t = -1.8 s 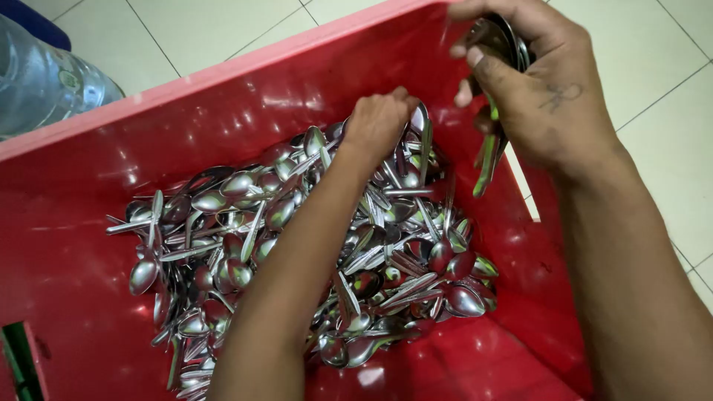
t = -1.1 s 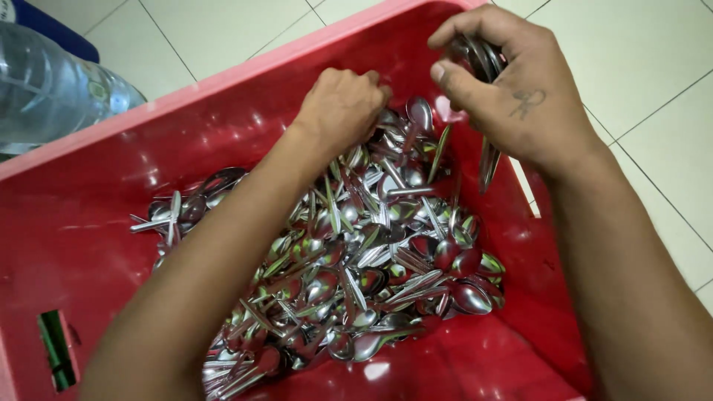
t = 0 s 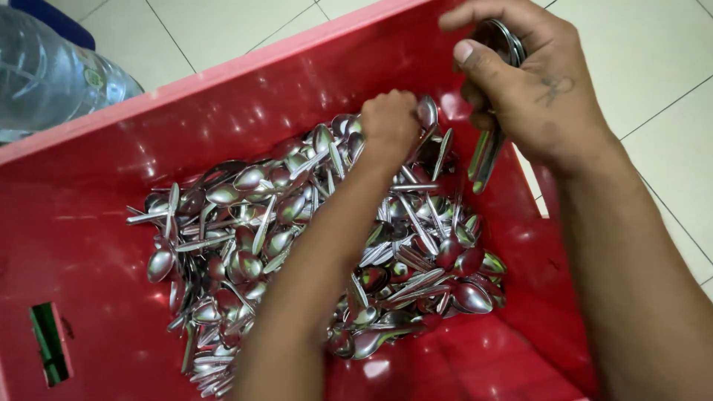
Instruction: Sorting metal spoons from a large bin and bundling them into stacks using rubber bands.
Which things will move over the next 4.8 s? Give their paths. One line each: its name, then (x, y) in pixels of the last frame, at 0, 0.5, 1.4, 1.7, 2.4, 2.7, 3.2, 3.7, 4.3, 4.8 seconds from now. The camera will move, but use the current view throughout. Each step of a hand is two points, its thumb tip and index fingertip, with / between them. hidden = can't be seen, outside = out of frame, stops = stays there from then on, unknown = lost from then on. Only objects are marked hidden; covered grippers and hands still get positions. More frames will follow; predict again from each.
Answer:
stack of metal spoons: (494, 95) (487, 107) (495, 96) (478, 115) (494, 110) (483, 106) (451, 123) (483, 112) (450, 148) (465, 106)
metal soup spoon: (424, 123) (418, 96) hidden hidden hidden hidden hidden hidden hidden hidden
metal soup spoon: hidden hidden hidden hidden hidden hidden (399, 169) (451, 126) hidden hidden
metal soup spoon: hidden hidden hidden hidden hidden hidden hidden hidden (436, 172) (457, 106)
left hand: (407, 116)/(403, 119) (387, 78)/(389, 72) (400, 117)/(397, 105) (395, 68)/(396, 48) (346, 167)/(348, 147) (406, 166)/(370, 176) (419, 127)/(417, 145) (390, 175)/(380, 161) (395, 98)/(383, 122) (401, 181)/(401, 177)
right hand: (463, 56)/(451, 25) (436, 90)/(450, 63) (453, 66)/(456, 31) (438, 54)/(455, 59) (498, 43)/(497, 14) (454, 50)/(447, 33) (403, 95)/(404, 63) (462, 48)/(461, 20) (400, 151)/(402, 104) (445, 65)/(435, 34)

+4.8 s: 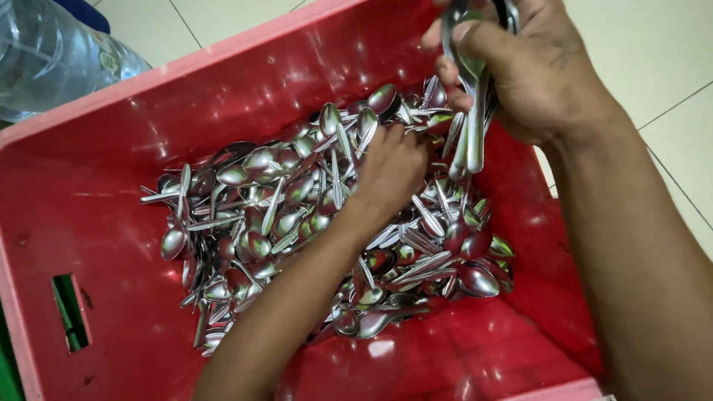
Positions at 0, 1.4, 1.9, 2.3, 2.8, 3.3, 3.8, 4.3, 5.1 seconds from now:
stack of metal spoons: (481, 78) (476, 100) (479, 102) (461, 113) (254, 262) (303, 278) (311, 260) (340, 231) (326, 243)
left hand: (415, 162)/(415, 158) (428, 196)/(413, 203) (286, 272)/(280, 266) (249, 282)/(249, 275) (327, 300)/(301, 291) (300, 279)/(281, 288) (231, 324)/(221, 306) (303, 314)/(317, 314) (256, 270)/(244, 263)
right hand: (462, 35)/(452, 2) (472, 21)/(461, 34) (441, 53)/(440, 53) (417, 81)/(413, 59) (208, 240)/(195, 214) (258, 226)/(259, 209) (296, 221)/(282, 162) (335, 173)/(335, 135) (299, 186)/(292, 148)

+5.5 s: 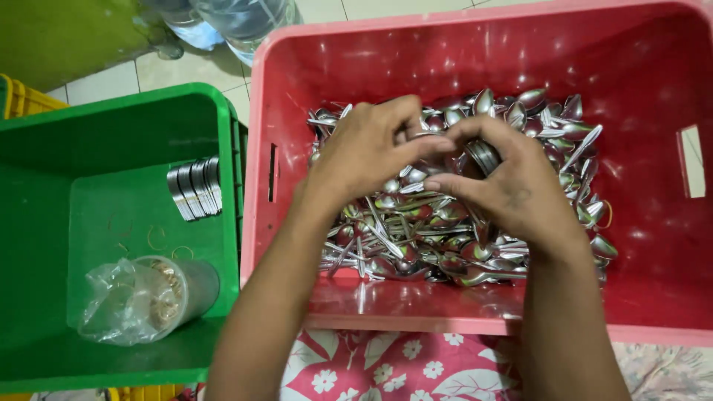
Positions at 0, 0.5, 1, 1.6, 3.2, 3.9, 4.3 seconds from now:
stack of metal spoons: (482, 178) (509, 154) (519, 146) (619, 133) hidden (606, 165) (570, 151)
metal soup spoon: (432, 150) (444, 166) (507, 151) hidden hidden hidden hidden
left hand: (449, 147)/(410, 147) (442, 130)/(431, 132) (498, 114)/(508, 88) (429, 199)/(435, 185) (329, 98)/(324, 108) (330, 173)/(326, 173) (350, 160)/(338, 169)
right hand: (429, 191)/(446, 150) (506, 134)/(510, 61) (517, 115)/(531, 84) (679, 74)/(698, 60) unknown

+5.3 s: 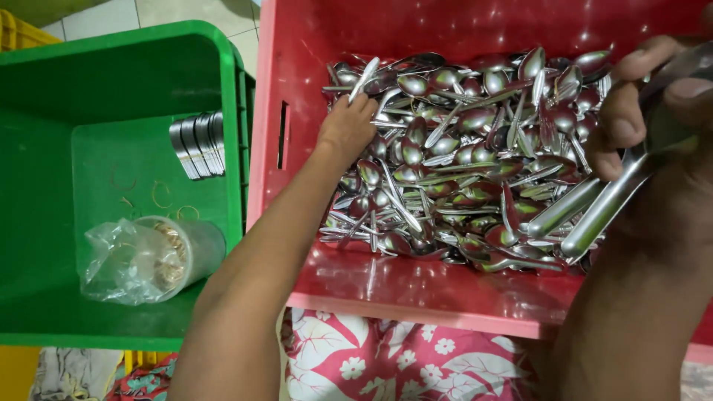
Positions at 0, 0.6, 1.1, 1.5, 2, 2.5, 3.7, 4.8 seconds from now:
stack of metal spoons: (629, 162) (619, 143) (500, 171) (522, 176) (530, 172) (618, 136) (638, 128) (618, 114)
metal soup spoon: hidden hidden (446, 166) (422, 181) (540, 178) hidden hidden hidden
left hand: (353, 134)/(355, 126) (380, 109)/(380, 103) (462, 123)/(442, 131) (429, 116)/(429, 108) (431, 79)/(461, 95) (355, 121)/(356, 123) (338, 222)/(325, 220) (520, 183)/(499, 206)
right hand: (691, 88)/(658, 55) (561, 104)/(606, 60) (488, 133)/(489, 103) (510, 119)/(499, 86) (532, 128)/(545, 70) (683, 62)/(696, 30) (702, 49)/outside (643, 85)/outside

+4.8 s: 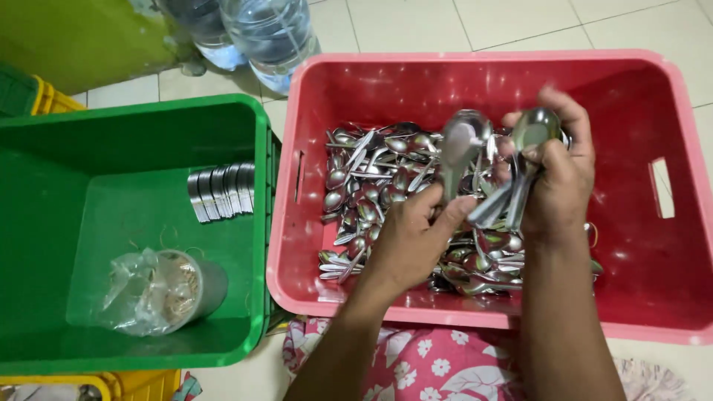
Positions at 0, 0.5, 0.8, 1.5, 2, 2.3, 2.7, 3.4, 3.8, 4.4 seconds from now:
stack of metal spoons: (524, 162) (536, 175) (598, 146) (584, 156) (510, 164) (559, 148) (602, 155) (565, 168) (587, 173) (585, 160)
metal soup spoon: (457, 156) (536, 177) hidden hidden hidden hidden hidden hidden hidden hidden
metal soup spoon: hidden hidden hidden hidden (444, 103) (546, 151) hidden hidden hidden hidden
metal soup spoon: hidden hidden hidden hidden hidden hidden hidden (461, 98) (589, 145) hidden
left hand: (467, 205)/(458, 225) (471, 196)/(487, 206) (476, 258)/(460, 256) (330, 172)/(326, 168) (439, 118)/(435, 123) (542, 158)/(541, 138) (405, 115)/(403, 111) (358, 132)/(356, 131) (359, 140)/(363, 133) (362, 140)/(362, 141)
right hand: (534, 144)/(552, 93) (547, 142)/(569, 109) (612, 117)/(625, 100) (611, 113)/(630, 104) (508, 121)/(520, 110) (561, 115)/(575, 105) (641, 123)/(642, 108) (612, 113)/(622, 99) (622, 130)/(616, 111) (641, 110)/(641, 92)

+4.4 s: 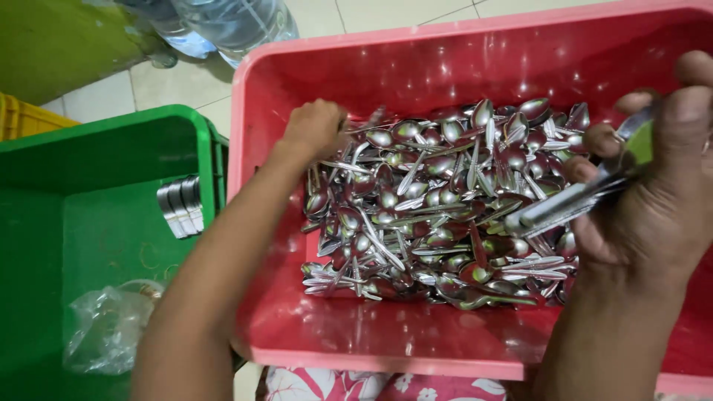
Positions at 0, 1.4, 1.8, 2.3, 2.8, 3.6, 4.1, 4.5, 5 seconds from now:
stack of metal spoons: (607, 178) (590, 191) (589, 181) (565, 190) (630, 191) (495, 212) (407, 264) (396, 278) (391, 264)
metal soup spoon: hidden hidden (357, 129) (480, 122) (637, 179) hidden hidden hidden hidden
left hand: (335, 131)/(336, 132) (342, 121)/(336, 122) (342, 136)/(336, 129) (466, 141)/(470, 133) (356, 127)/(354, 121) (390, 139)/(391, 121) (302, 217)/(359, 188) (333, 277)/(367, 285) (340, 247)/(338, 266)
right hand: (702, 111)/(704, 74) (646, 112)/(663, 73) (631, 119)/(645, 89) (541, 150)/(588, 111) (650, 145)/outside (456, 185)/(470, 125) (394, 215)/(404, 179) (414, 201)/(433, 181) (404, 251)/(396, 213)

